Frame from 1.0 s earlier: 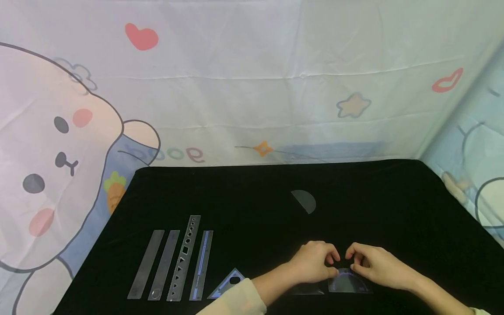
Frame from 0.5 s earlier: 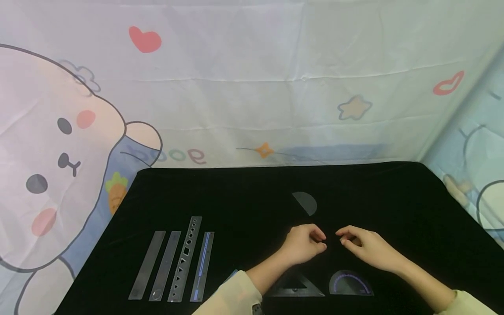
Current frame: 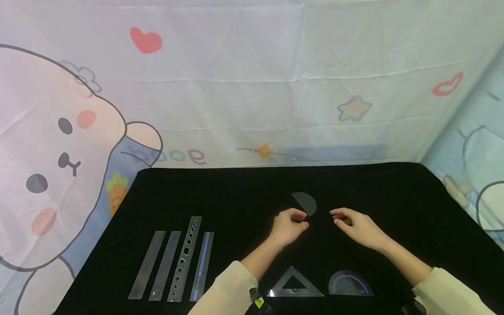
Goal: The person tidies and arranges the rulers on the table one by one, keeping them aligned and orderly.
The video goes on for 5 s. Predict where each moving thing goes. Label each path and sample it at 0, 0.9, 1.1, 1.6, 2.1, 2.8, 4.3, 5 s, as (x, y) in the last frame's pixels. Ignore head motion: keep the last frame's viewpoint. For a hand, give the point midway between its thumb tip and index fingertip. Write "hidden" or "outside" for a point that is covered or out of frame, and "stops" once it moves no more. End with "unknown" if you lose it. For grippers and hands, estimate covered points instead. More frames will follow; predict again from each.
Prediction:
clear semicircular protractor: (306, 203) (306, 203) (306, 203) (306, 203) (307, 202) (308, 202) (312, 221) (315, 222)
left hand: (302, 216) (294, 198) (294, 196) (295, 195) (294, 196) (294, 195) (298, 211) (301, 217)
right hand: (326, 213) (316, 191) (312, 190) (306, 191) (307, 192) (308, 191) (305, 206) (315, 214)

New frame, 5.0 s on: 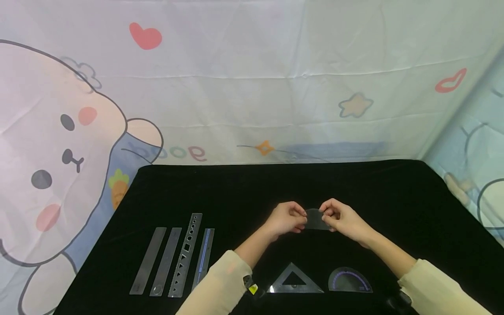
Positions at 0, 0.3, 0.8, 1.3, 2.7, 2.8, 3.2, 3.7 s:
clear semicircular protractor: (316, 220) (318, 227) (332, 233) (350, 240) (387, 269) (390, 271) (396, 278) (401, 280)
left hand: (301, 214) (304, 217) (316, 222) (333, 228) (369, 255) (372, 256) (378, 262) (381, 264)
right hand: (316, 211) (318, 217) (331, 223) (348, 228) (382, 254) (385, 256) (390, 263) (394, 266)

